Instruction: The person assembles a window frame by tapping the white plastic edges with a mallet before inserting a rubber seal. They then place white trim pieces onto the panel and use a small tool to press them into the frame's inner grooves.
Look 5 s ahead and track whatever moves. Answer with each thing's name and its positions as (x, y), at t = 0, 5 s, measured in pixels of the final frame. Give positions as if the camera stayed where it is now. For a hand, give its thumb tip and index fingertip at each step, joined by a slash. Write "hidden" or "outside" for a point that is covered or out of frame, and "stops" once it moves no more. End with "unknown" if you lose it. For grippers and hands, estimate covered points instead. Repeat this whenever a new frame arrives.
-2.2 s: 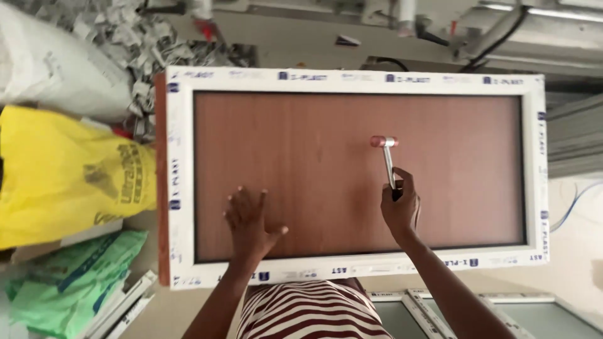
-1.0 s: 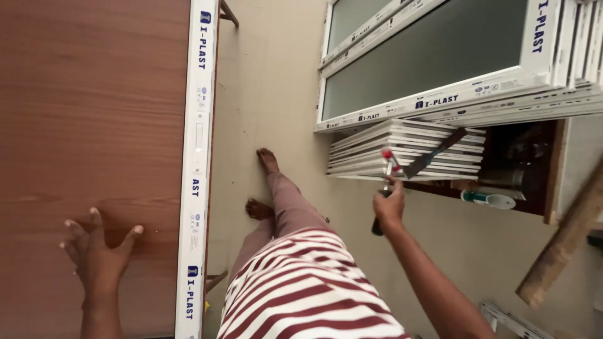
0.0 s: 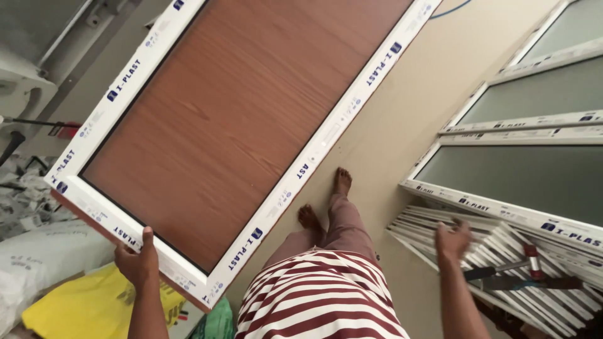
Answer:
white window frame with glass pane: (259, 111) outside
left hand: (151, 230)/(136, 237) outside
right hand: (440, 228)/(454, 221) outside

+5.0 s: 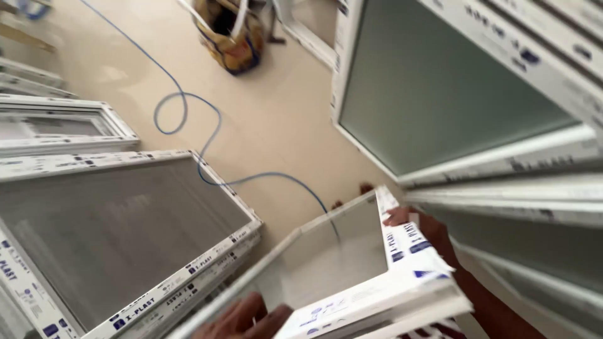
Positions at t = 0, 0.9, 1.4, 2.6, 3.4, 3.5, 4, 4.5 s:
white window frame with glass pane: (320, 264) (376, 163) (383, 153) (405, 113) (440, 87) (444, 84) (439, 91) (417, 89)
left hand: (277, 338)/(286, 324) (343, 205)/(362, 196) (357, 197)/(395, 182) (407, 185)/(427, 155) (449, 164)/(462, 134) (450, 161)/(464, 133) (449, 162)/(455, 136) (445, 157)/(455, 132)
right hand: (393, 238)/(393, 229) (440, 231)/(442, 232) (446, 225)/(443, 221) outside outside outside outside outside

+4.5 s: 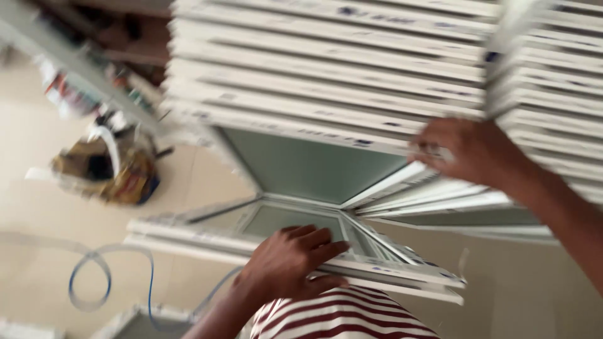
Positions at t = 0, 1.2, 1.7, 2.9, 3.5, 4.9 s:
white window frame with glass pane: (294, 231) (174, 255) (78, 221) (34, 133) (52, 109) (83, 37)
left hand: (346, 283)/(342, 245) outside/(5, 243) outside outside outside outside
right hand: (416, 162)/(419, 145) (275, 309)/(279, 280) (176, 274)/(179, 259) (37, 209)/(70, 168) (47, 159)/(72, 127) (50, 6)/outside

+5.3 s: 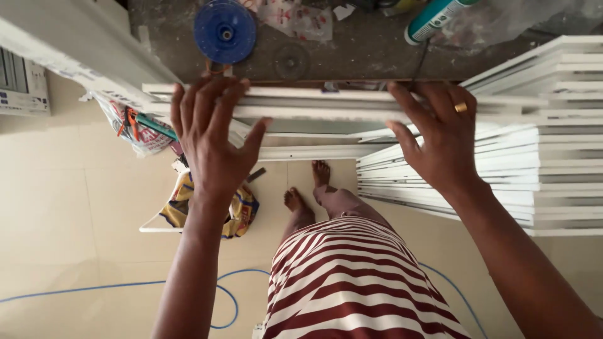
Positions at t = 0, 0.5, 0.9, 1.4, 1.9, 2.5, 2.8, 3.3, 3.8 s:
white window frame with glass pane: (325, 122) (321, 99) (325, 98) (330, 97) (336, 98) (329, 96) stops
left hand: (267, 121)/(245, 85) (269, 71)/(244, 32) (284, 80)/(245, 30) (292, 79)/(254, 32) (298, 76)/(260, 29) (251, 109)/(210, 101) (261, 93)/(189, 83) (245, 139)/(203, 107) (331, 198)/(323, 179)
right hand: (390, 126)/(392, 85) (388, 78)/(397, 34) (417, 75)/(419, 26) (433, 78)/(426, 39) (429, 75)/(428, 40) (433, 102)/(449, 87) (430, 101)/(458, 76) (376, 171)/(402, 146) (367, 264)/(379, 237)

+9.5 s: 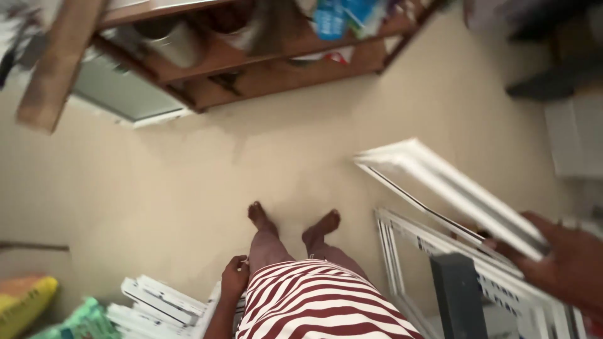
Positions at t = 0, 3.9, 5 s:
left hand: (245, 262)/(245, 256) outside outside

